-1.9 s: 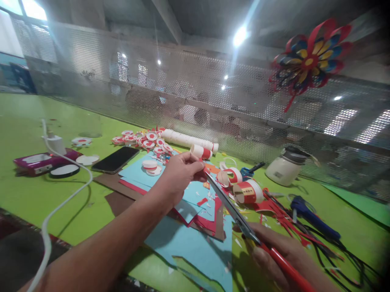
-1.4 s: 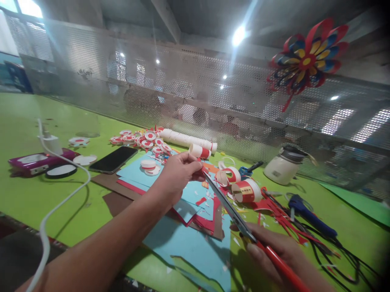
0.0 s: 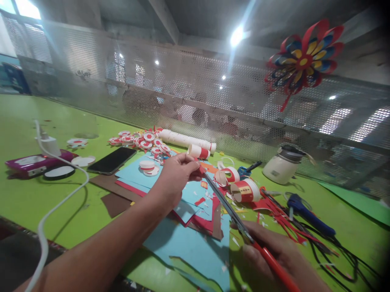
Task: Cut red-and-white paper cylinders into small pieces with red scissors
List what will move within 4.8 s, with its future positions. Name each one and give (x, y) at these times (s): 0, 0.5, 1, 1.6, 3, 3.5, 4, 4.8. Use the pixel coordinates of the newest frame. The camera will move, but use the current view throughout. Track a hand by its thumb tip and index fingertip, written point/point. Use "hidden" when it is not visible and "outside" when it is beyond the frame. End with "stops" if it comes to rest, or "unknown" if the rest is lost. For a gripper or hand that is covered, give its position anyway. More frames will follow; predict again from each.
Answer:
right hand: (242, 244)/(227, 228) (242, 241)/(230, 232) (237, 243)/(228, 222) (237, 243)/(226, 223) (236, 244)/(224, 224) (237, 242)/(225, 223) (243, 249)/(226, 229) (246, 252)/(229, 233)

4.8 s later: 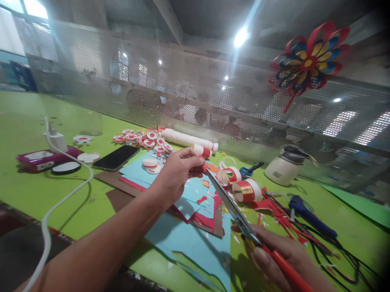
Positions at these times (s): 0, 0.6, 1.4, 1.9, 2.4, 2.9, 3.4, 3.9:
right hand: (248, 248)/(231, 230) (247, 251)/(230, 234) (245, 243)/(227, 223) (249, 242)/(229, 229) (250, 244)/(229, 229) (247, 242)/(230, 229) (239, 243)/(236, 218) (242, 241)/(234, 226)

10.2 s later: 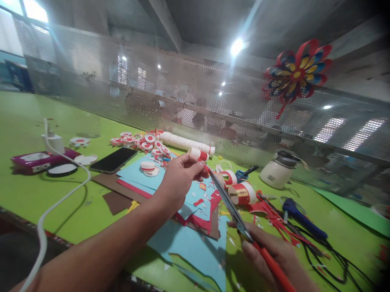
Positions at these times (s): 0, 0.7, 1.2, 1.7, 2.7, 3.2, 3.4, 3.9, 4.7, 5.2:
right hand: (241, 241)/(227, 228) (241, 242)/(226, 228) (240, 242)/(229, 227) (240, 240)/(228, 228) (239, 235)/(235, 249) (240, 236)/(227, 230) stops

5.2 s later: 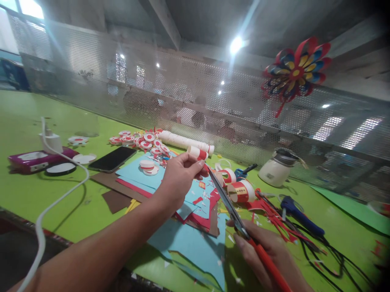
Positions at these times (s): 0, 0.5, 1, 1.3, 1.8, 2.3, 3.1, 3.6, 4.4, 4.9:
red-handled scissors: (242, 229) (242, 226) (244, 228) (244, 228) (245, 229) (246, 231) (247, 232) (237, 240) (243, 226) (244, 226)
small red paper piece: (205, 167) (204, 164) (204, 165) (204, 167) (204, 168) (204, 169) (203, 170) (195, 157) (207, 167) (209, 169)
left hand: (207, 161)/(202, 166) (205, 158)/(200, 163) (206, 159)/(202, 164) (206, 162)/(202, 165) (206, 162)/(202, 165) (206, 163)/(200, 166) (207, 164)/(202, 167) (201, 157)/(196, 160) (208, 162)/(205, 166) (210, 164)/(206, 169)
right hand: (238, 234)/(228, 229) (236, 234)/(229, 234) (241, 236)/(226, 228) (241, 235)/(226, 230) (241, 238)/(234, 244) (242, 239)/(234, 245) (243, 240)/(236, 250) (234, 253)/(231, 261) (243, 236)/(228, 230) (244, 234)/(229, 232)

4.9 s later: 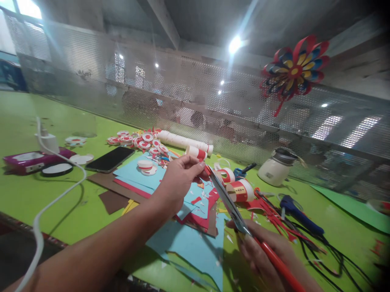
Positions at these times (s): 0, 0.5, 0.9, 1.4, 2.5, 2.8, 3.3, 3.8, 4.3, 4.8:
right hand: (241, 234)/(227, 232) (241, 235)/(226, 235) (239, 237)/(226, 227) (240, 236)/(226, 228) (241, 235)/(227, 225) (240, 235)/(227, 226) (241, 233)/(227, 229) (238, 227)/(229, 231) (237, 235)/(229, 228) (233, 246)/(222, 234)

